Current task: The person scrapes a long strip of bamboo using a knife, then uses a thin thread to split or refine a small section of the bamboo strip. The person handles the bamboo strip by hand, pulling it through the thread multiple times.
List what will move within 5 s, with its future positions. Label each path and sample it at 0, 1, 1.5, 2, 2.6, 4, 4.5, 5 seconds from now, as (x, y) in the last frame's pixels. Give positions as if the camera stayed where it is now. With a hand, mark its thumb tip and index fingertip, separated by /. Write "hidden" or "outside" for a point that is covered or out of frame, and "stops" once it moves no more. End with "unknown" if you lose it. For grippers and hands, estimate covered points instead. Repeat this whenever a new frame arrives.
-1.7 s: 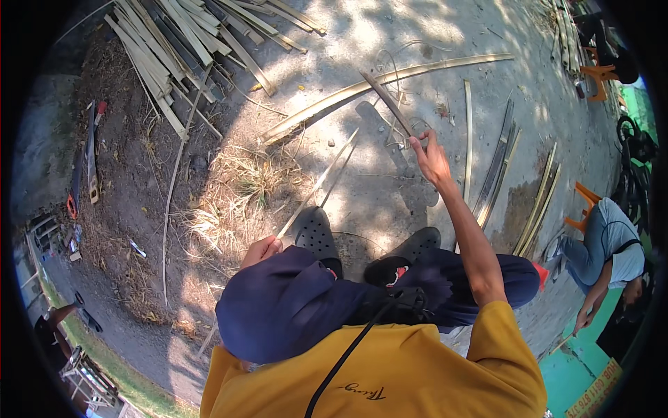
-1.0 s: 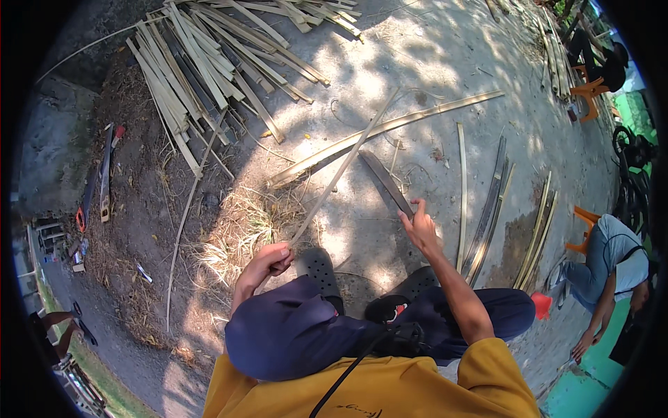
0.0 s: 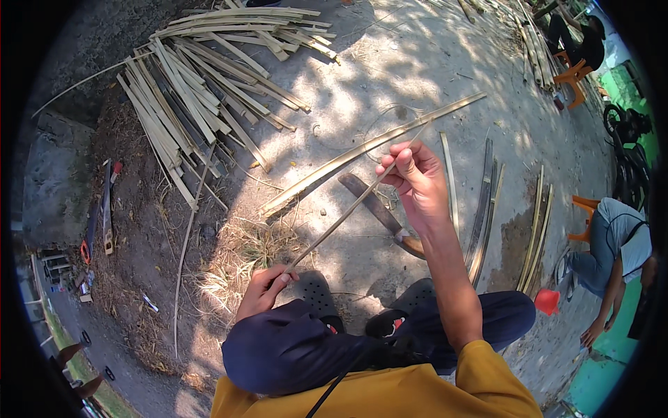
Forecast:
machete with wooden handle: (385, 217) (385, 217) (385, 217) (385, 217) (385, 217) (384, 216) (382, 205) (343, 258)
thin bamboo strip: (336, 224) (332, 218) (326, 213) (329, 220) (287, 233) (311, 262) (313, 264) (321, 264)
left hand: (290, 274)/(294, 279) (268, 268)/(274, 270) (258, 267)/(263, 269) (262, 269)/(266, 273) (245, 259)/(243, 251) (308, 269)/(314, 271) (310, 267)/(315, 268) (319, 264)/(325, 272)
right hand: (405, 149)/(391, 147) (414, 140)/(419, 114) (413, 151)/(426, 139) (420, 153)/(430, 143) (414, 169)/(416, 158) (396, 236)/(406, 212) (396, 220)/(399, 210) (360, 268)/(366, 248)

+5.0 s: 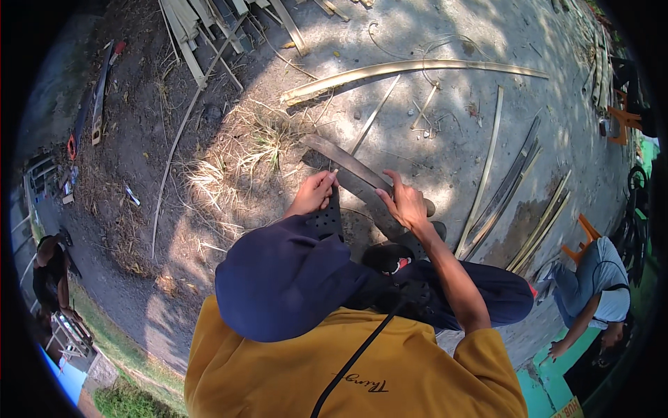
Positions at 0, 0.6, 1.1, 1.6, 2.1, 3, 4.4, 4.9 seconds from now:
machete with wooden handle: (365, 173) (356, 178) (357, 178) (358, 178) (358, 177) (370, 157) (437, 141) (441, 141)
thin bamboo strip: (336, 172) (340, 175) (340, 176) (339, 175) (339, 177) (337, 169) (334, 106) (425, 62)
left hand: (333, 172)/(337, 183) (341, 170)/(338, 178) (339, 170)/(337, 180) (339, 169)/(338, 180) (339, 168)/(337, 179) (333, 166)/(331, 179) (288, 152)/(291, 165) (311, 115)/(312, 117)
right hand: (378, 189)/(390, 169) (368, 192)/(380, 178) (367, 189)/(380, 172) (369, 188)/(382, 170) (368, 187)/(383, 168) (379, 166)/(394, 147) (427, 156)/(454, 146) (520, 27)/(493, 12)

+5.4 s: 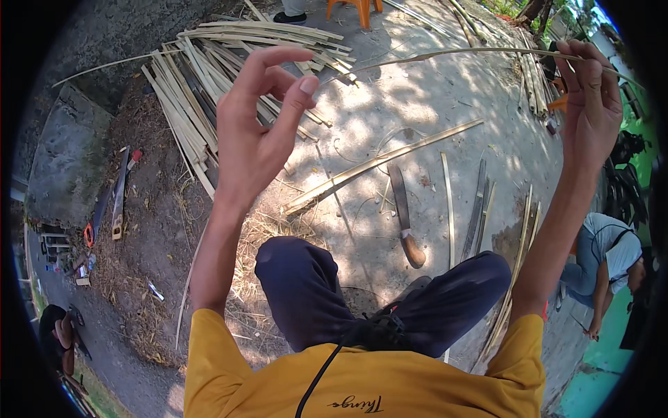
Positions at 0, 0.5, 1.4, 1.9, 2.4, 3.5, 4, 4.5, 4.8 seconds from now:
machete with wooden handle: (403, 214) (403, 214) (403, 214) (406, 215) (403, 214) (361, 235) (368, 218) (372, 215) (363, 227)
thin bamboo strip: (470, 49) (393, 151) (362, 169) (364, 166) (368, 170) (366, 182) stops
left hand: (317, 81)/(311, 62) (380, 109)/(386, 153) (335, 232)/(339, 239) (347, 232)/(353, 235) (349, 232)/(357, 236) (351, 240)/(351, 242) (356, 243)/(356, 249) stops
right hand: (591, 60)/(578, 39) (386, 151)/(373, 146) (399, 217)/(412, 197) (407, 242)/(418, 222) (416, 236)/(421, 219) (381, 249)/(382, 230) (387, 235)/(388, 216) (390, 231)/(388, 212) (383, 236)/(381, 218)

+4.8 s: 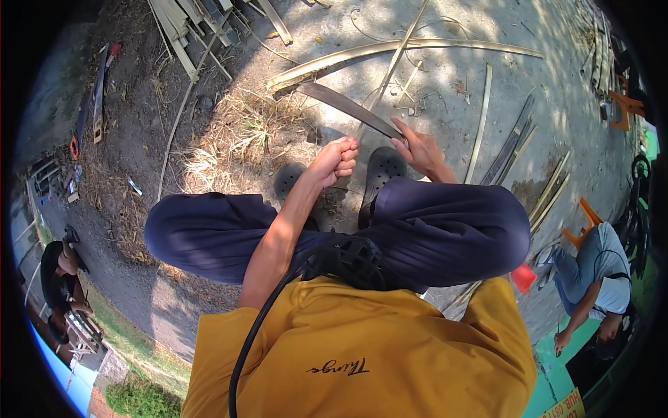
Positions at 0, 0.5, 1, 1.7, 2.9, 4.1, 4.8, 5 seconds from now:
machete with wooden handle: (371, 120) (388, 97) (372, 130) (389, 110) (419, 82) (378, 145) (381, 132) (389, 113)
thin bamboo strip: (392, 68) (391, 72) (385, 64) (399, 68) (401, 73) (415, 61) (421, 57) (423, 59)
left hand: (352, 139)/(350, 146) (346, 147)/(348, 156) (354, 130)/(361, 135) (354, 147)/(361, 154) (341, 156)/(345, 165) (356, 140)/(359, 147) (359, 139)/(361, 145) (360, 144)/(362, 147)
right hand: (394, 137)/(397, 113) (407, 119)/(411, 99) (398, 153)/(400, 126) (406, 133)/(409, 109) (428, 107)/(435, 91) (400, 163)/(403, 131) (397, 146)/(406, 118) (403, 134)/(412, 110)

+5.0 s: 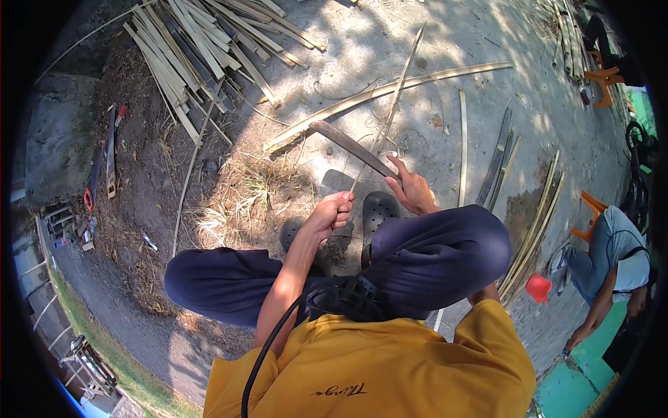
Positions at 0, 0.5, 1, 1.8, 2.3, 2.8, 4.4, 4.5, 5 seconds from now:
machete with wooden handle: (371, 160) (375, 155) (372, 155) (391, 127) (407, 136) (422, 175) (401, 167) (398, 166) (364, 189)
thin bamboo strip: (391, 102) (381, 106) (379, 110) (372, 124) (362, 124) (362, 129) (362, 124) (361, 124) (386, 119)
left hand: (348, 193)/(351, 195) (345, 191)/(348, 199) (340, 198)/(344, 206) (328, 206)/(331, 213) (330, 196)/(319, 199) (343, 156)/(330, 153) (326, 208)/(326, 211) (329, 203)/(331, 206) (346, 186)/(354, 195)
right hand: (386, 177)/(391, 153) (390, 171)/(393, 150) (390, 168)/(394, 148) (404, 147)/(412, 129) (415, 156)/(429, 141) (424, 188)/(441, 178) (410, 186)/(415, 168) (408, 187)/(412, 168) (376, 199)/(379, 175)

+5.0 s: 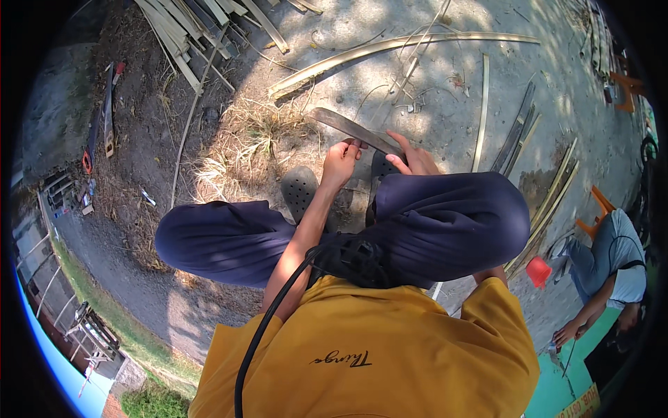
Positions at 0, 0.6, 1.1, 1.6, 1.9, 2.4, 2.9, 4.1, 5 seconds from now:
machete with wooden handle: (376, 141) (376, 136) (377, 135) (378, 136) (386, 123) (387, 120) (378, 134) (398, 110) (401, 104)
left hand: (356, 137)/(364, 147) (354, 140)/(365, 147) (351, 140)/(361, 145) (351, 145)/(359, 151) (349, 146)/(358, 151) (352, 147)/(361, 154) (350, 143)/(358, 148) (354, 147)/(362, 154) (346, 145)/(351, 151)
right hand: (389, 154)/(393, 128) (385, 147)/(392, 124) (388, 143)/(394, 121) (390, 143)/(393, 120) (393, 132)/(399, 110) (396, 131)/(401, 110) (388, 144)/(391, 118) (405, 120)/(411, 97) (408, 115)/(418, 91)

